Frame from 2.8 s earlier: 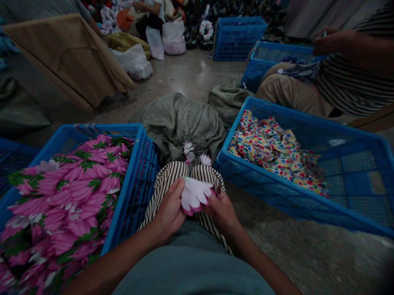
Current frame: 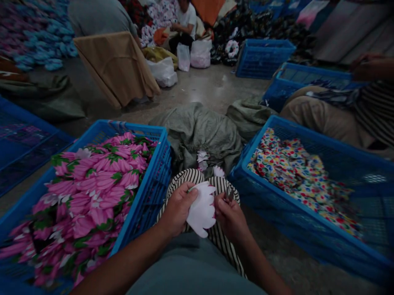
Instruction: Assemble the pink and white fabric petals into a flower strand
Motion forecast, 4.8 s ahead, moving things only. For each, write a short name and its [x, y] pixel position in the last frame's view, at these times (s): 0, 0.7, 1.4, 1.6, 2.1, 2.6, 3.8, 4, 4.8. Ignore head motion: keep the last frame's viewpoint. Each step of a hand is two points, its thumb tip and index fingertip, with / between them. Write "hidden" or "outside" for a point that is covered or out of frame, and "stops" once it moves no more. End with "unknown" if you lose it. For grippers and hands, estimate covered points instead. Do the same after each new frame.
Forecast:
pink and white fabric petal: [201, 208] [206, 219] [205, 190] [212, 200] [216, 212] [220, 216] [217, 212] [216, 212] [215, 210]
small metal thread snips: [227, 196] [245, 188] [250, 194] [248, 197] hidden hidden hidden [239, 210] [238, 210]
left hand: [198, 189]/[198, 192] [210, 198]/[205, 197] [195, 199]/[199, 200] [200, 207]/[209, 208] [203, 215]/[214, 222] [206, 217]/[216, 224] [209, 200]/[208, 205] [210, 200]/[209, 203] [212, 199]/[214, 204]
right hand: [217, 199]/[217, 207] [232, 188]/[231, 195] [235, 194]/[235, 199] [235, 195]/[236, 203] [243, 209]/[227, 218] [245, 212]/[233, 227] [228, 211]/[220, 204] [222, 212]/[218, 203] [225, 206]/[224, 215]

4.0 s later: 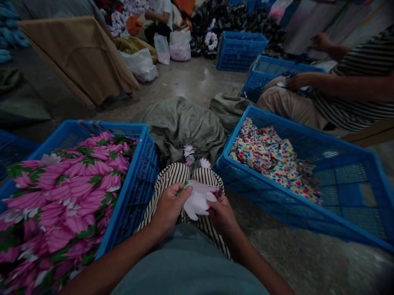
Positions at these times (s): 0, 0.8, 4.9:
small metal thread snips: [220, 194] [218, 194] [181, 183]
left hand: [192, 188]/[192, 192] [194, 188]/[197, 193] [131, 180]/[132, 178]
right hand: [205, 199]/[201, 191] [207, 193]/[206, 201] [173, 186]/[176, 192]

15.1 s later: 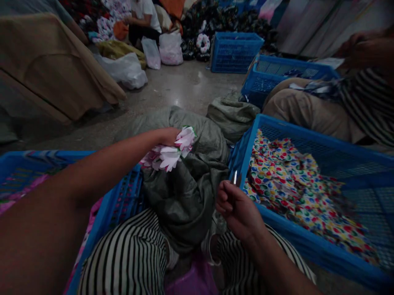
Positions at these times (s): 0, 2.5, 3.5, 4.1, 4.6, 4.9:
small metal thread snips: [235, 179] outside hidden outside hidden hidden
bunch of pink and white fabric petals: [170, 152] outside hidden hidden hidden hidden
left hand: [180, 146]/[180, 143] outside unknown
right hand: [223, 182]/[224, 190] outside/[230, 287] unknown

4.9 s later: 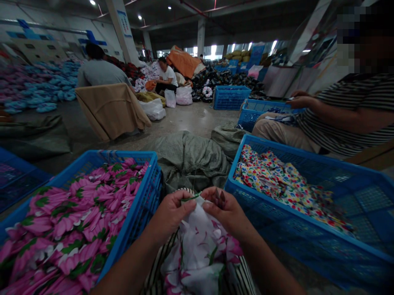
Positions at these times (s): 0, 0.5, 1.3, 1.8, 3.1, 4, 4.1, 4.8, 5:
small metal thread snips: [219, 198] [231, 194] [218, 195] [210, 195] hidden [224, 190] [219, 190] [216, 207] [216, 209]
pink and white fabric petal: [198, 213] [200, 212] [197, 209] [203, 223] [198, 225] [201, 225] [202, 225] [198, 214] [197, 214]
left hand: [196, 200]/[193, 201] [195, 199]/[192, 203] [190, 192]/[197, 201] [195, 205]/[197, 199] [198, 199]/[199, 199] [198, 199]/[197, 200] [199, 198]/[197, 201] [188, 199]/[191, 203] [186, 199]/[188, 202]
right hand: [204, 203]/[203, 198] [212, 198]/[213, 193] [199, 203]/[200, 205] [196, 202]/[199, 205] [215, 197]/[209, 197] [226, 189]/[215, 185] [221, 190]/[211, 188] [217, 199]/[212, 216] [215, 197]/[210, 215]

